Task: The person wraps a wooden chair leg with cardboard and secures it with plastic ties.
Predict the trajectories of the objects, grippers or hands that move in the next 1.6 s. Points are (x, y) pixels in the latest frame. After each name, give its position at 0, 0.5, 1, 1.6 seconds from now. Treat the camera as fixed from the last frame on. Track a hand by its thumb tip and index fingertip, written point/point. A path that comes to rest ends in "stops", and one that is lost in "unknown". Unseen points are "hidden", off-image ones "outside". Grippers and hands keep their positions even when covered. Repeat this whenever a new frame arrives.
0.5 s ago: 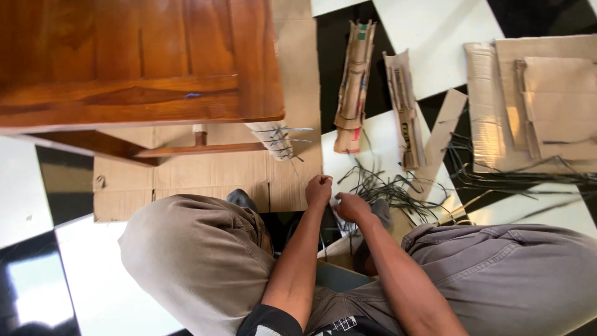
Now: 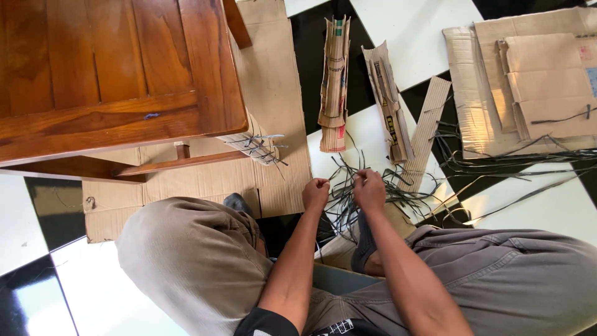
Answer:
black plastic tie: (358, 175) (361, 166) (371, 146) (393, 114)
right hand: (357, 179)/(358, 175) (360, 170)/(360, 164) (375, 147)/(372, 147) (400, 119)/(402, 117)

